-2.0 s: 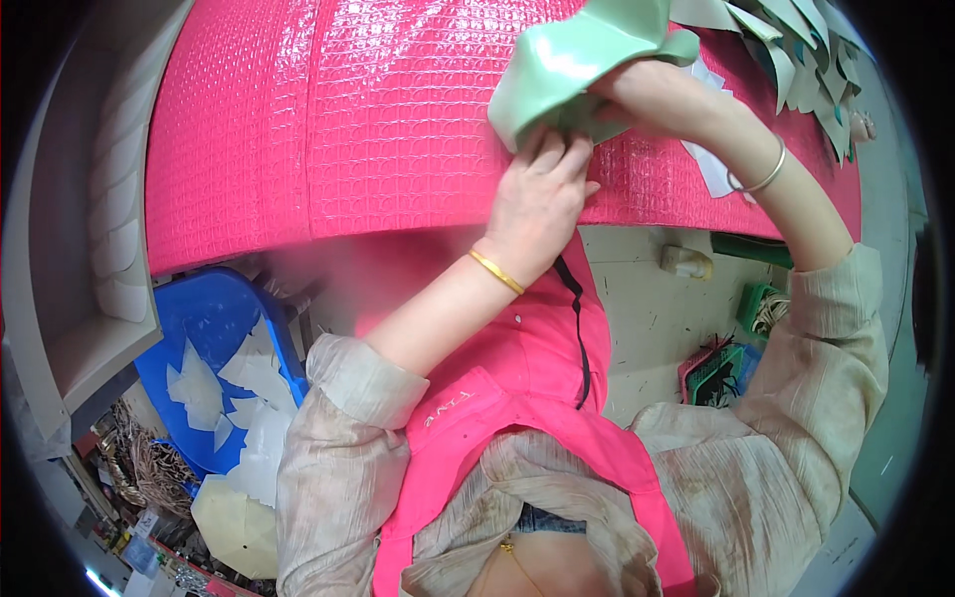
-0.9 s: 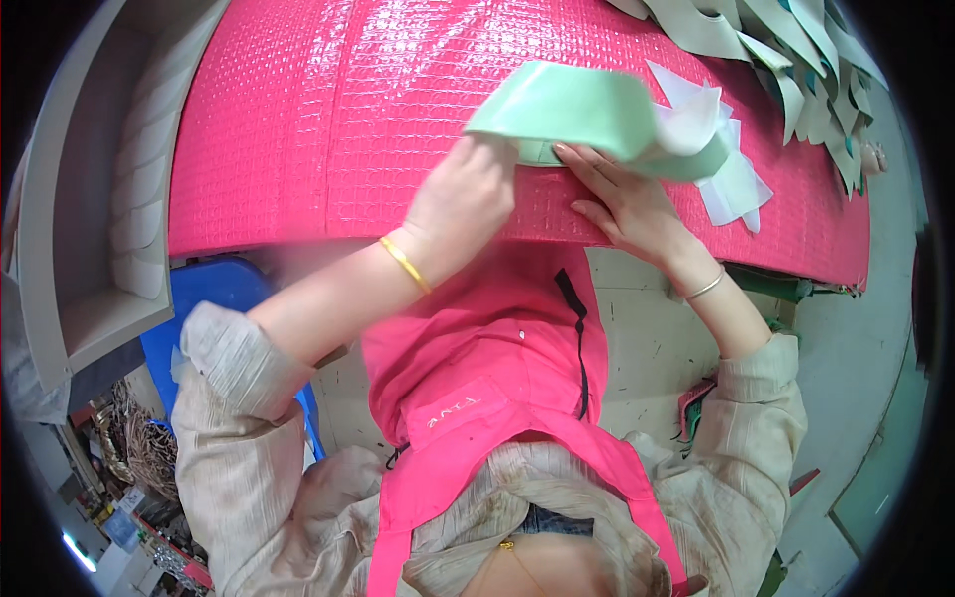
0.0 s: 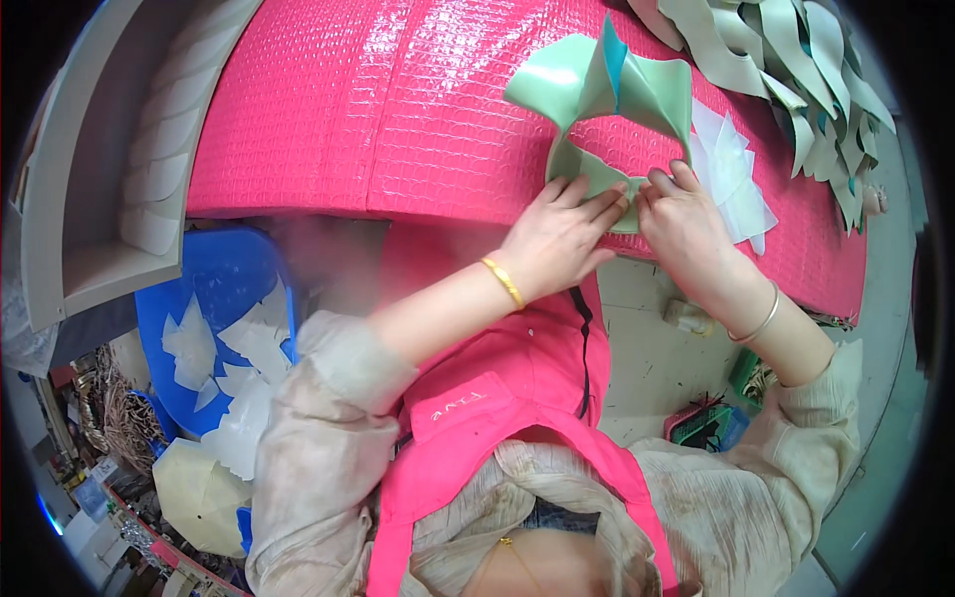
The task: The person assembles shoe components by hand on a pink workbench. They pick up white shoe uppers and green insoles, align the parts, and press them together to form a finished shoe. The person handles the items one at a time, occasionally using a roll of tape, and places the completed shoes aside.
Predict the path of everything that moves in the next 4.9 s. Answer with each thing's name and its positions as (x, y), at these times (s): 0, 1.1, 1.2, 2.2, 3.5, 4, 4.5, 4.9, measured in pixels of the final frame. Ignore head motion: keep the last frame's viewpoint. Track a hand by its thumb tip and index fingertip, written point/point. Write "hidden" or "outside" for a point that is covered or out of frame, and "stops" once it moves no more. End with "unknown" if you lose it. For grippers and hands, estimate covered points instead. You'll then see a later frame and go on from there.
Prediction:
mint green shoe upper: (612, 104) (609, 150) (606, 148) (593, 149) (587, 160) (602, 161) (614, 160) (610, 165)
left hand: (606, 248)/(622, 204) (603, 96)/(580, 46) (599, 94)/(577, 39) (530, 147)/(521, 107) (549, 206)/(548, 160) (560, 183)/(568, 148) (576, 180)/(585, 154) (628, 317)/(625, 304)
right hand: (663, 231)/(657, 218) (646, 173)/(638, 161) (650, 173)/(636, 161) (631, 166)/(628, 153) (557, 135)/(555, 113) (586, 134)/(588, 113) (595, 130)/(613, 133) (623, 157)/(619, 129)

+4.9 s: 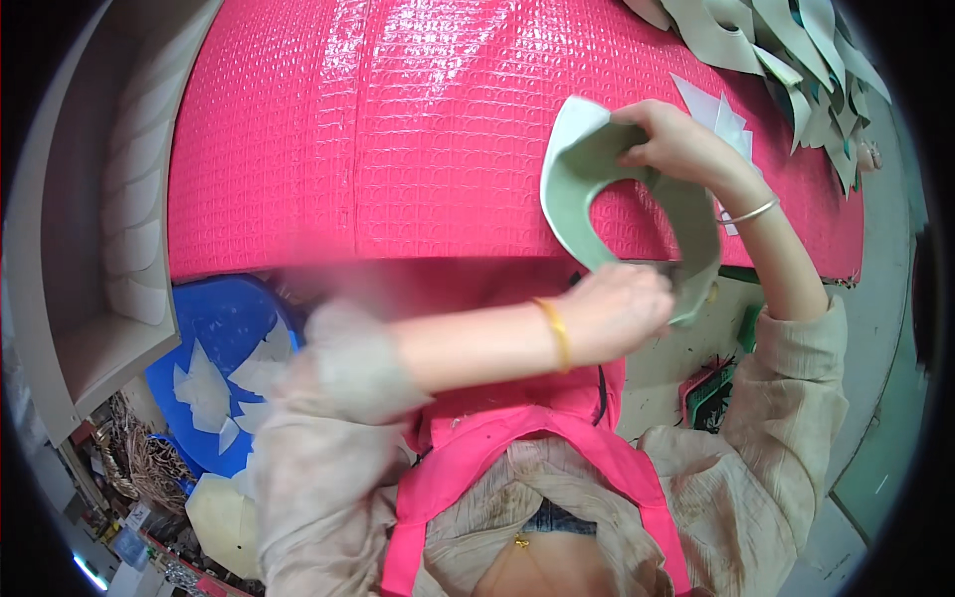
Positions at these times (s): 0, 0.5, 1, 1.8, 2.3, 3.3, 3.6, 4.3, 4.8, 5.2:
mint green shoe upper: (612, 172) (621, 179) (636, 165) (618, 169) (621, 168) (638, 174) (661, 186) (659, 192) (626, 157) (606, 188)
left hand: (642, 330)/(638, 318) (612, 216)/(616, 174) (621, 200)/(622, 178) (610, 234)/(618, 195) (619, 216)/(628, 182) (637, 220)/(653, 188) (637, 212)/(654, 188) (632, 213)/(653, 188) (628, 212)/(652, 182) (600, 151)/(615, 114)
right hand: (624, 158)/(615, 127) (620, 154)/(624, 130) (676, 192)/(671, 169) (653, 180)/(656, 163) (650, 159)/(665, 159) (669, 181)/(683, 160) (695, 235)/(709, 185) (677, 279)/(656, 234) (644, 262)/(648, 189) (632, 217)/(640, 148)

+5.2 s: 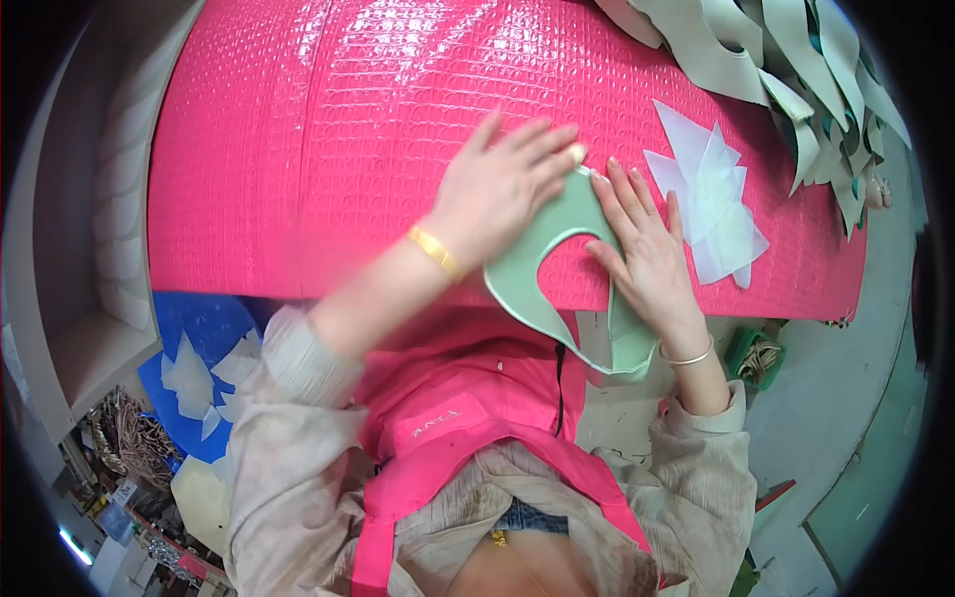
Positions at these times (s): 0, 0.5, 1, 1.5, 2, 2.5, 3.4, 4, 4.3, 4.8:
mint green shoe upper: (564, 224) (642, 151) (555, 98) (552, 146) (615, 143) (660, 256) (821, 267) stops
left hand: (556, 187)/(578, 145) (442, 90)/(491, 70) (489, 99)/(507, 103) (561, 112)/(569, 120) (643, 267)/(620, 253) (597, 405)/(604, 380) (648, 266)/(684, 242) (580, 338)/(637, 324) (546, 306)/(601, 322) (496, 343)/(519, 286)
right hand: (589, 258)/(603, 183) (685, 283)/(701, 212) (507, 163)/(536, 188) (590, 343)/(619, 290) (706, 207)/(677, 207) (754, 339)/(734, 330) (678, 305)/(673, 286) (658, 292)/(649, 287) (652, 363)/(637, 361) (508, 336)/(509, 323)

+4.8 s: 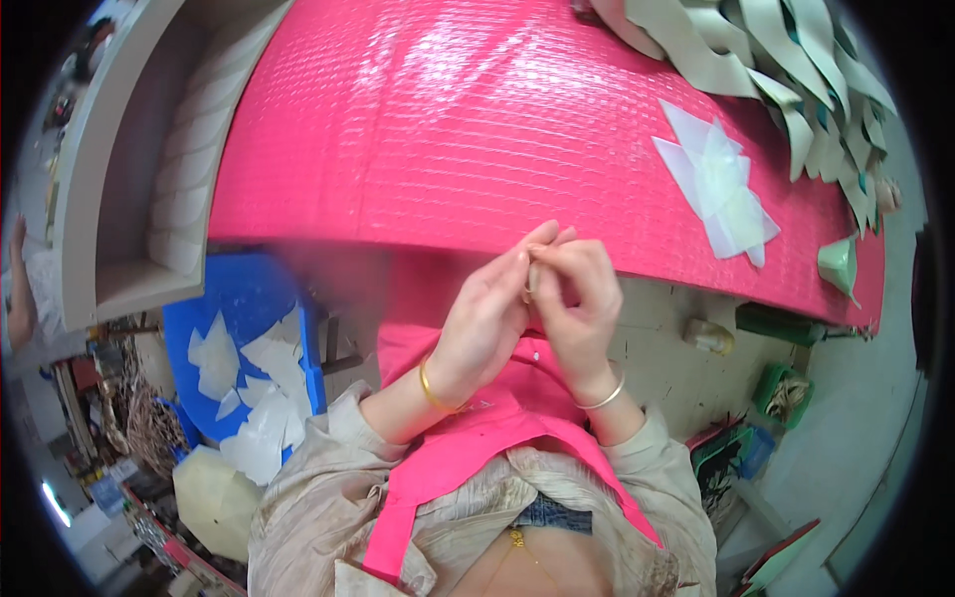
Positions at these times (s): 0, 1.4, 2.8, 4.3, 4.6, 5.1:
roll of masking tape: hidden outside (547, 140) (492, 191) (540, 230) (532, 205)
left hand: (527, 258)/(549, 227) (381, 310)/(401, 298) (425, 183)/(479, 214) (448, 242)/(496, 231) (463, 255)/(500, 228) (483, 289)/(509, 272)
right hand: (538, 270)/(539, 251) outside (481, 207)/(495, 203) (568, 147)/(463, 184) (658, 146)/(504, 176) (610, 144)/(487, 161)

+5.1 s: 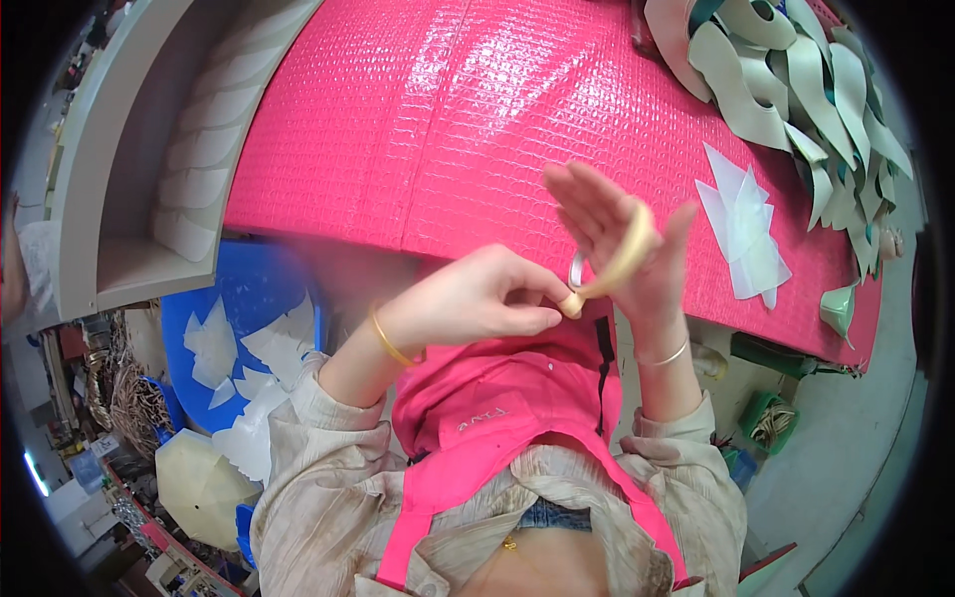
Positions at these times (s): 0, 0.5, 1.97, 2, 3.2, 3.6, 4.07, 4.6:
roll of masking tape: (615, 251) (575, 211) (553, 5) (550, 7) outside stops
white shoe upper: (671, 37) (671, 37) (671, 37) (671, 37) (671, 37) (722, 43) (679, 37) (649, 113)
white shoe upper: hidden hidden (760, 14) (760, 14) (760, 14) (760, 14) outside (741, 6)
left hand: (543, 319)/(566, 303) (547, 286)/(547, 277) (562, 44)/(568, 37) (561, 20)/(561, 14) (722, 20)/(739, 17) outside outside (648, 49)/(669, 50)
right hand: (692, 206)/(557, 191) (546, 230)/(548, 255) (615, 84)/(608, 91) (624, 90)/(617, 94) (774, 52)/(767, 55) (741, 24)/(725, 20) (682, 62)/(668, 51) (727, 110)/(745, 97)

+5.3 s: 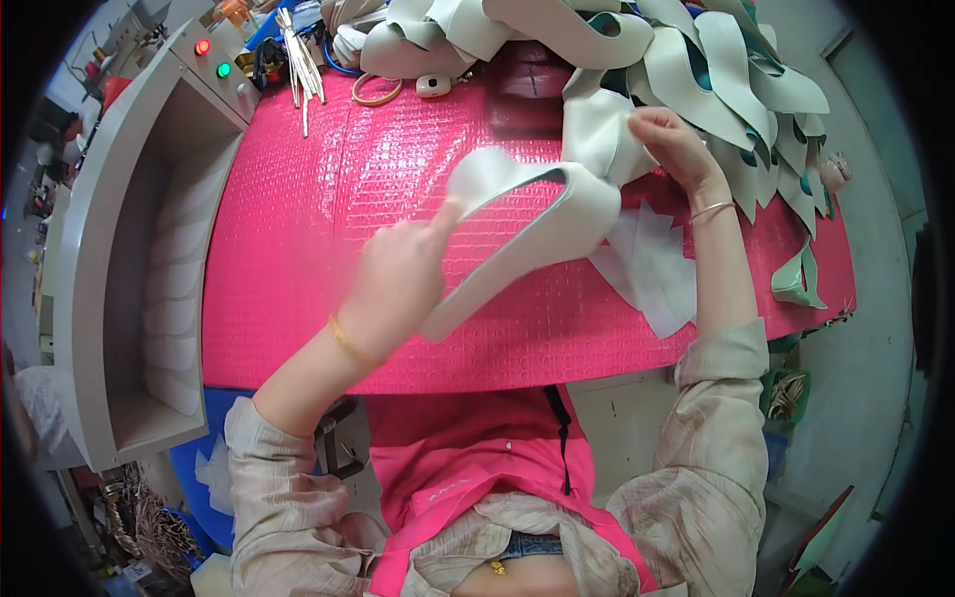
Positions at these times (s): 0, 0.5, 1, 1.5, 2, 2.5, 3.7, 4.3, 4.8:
white shoe upper: (545, 216) (452, 325) (483, 350) (498, 374) (498, 374) (498, 374) (498, 374) (498, 374) (492, 362)
white shoe upper: (601, 131) (593, 150) stops
stack of translucent white sheets: (652, 266) (652, 266) (652, 266) (665, 254) (668, 255) (702, 294) (680, 313) (673, 311) (673, 311)
single translucent white sheet: hidden hidden hidden (711, 281) (761, 320) (775, 292) (789, 469) (641, 430) (654, 362)
left hand: (436, 237)/(450, 206) (403, 399)/(366, 335) (438, 278)/(407, 208) (629, 268)/(654, 245) (622, 262)/(647, 247) (746, 271)/(735, 209) (681, 273)/(714, 254) (470, 452)/(462, 410) (475, 345)/(461, 291)
right hand: (646, 111)/(626, 109) (485, 348)/(460, 304) (598, 246)/(602, 226) (738, 304)/(744, 302) (814, 352)/(816, 355) (819, 294)/(819, 294) (810, 471)/(817, 456) (666, 415)/(662, 399) (632, 348)/(607, 349)

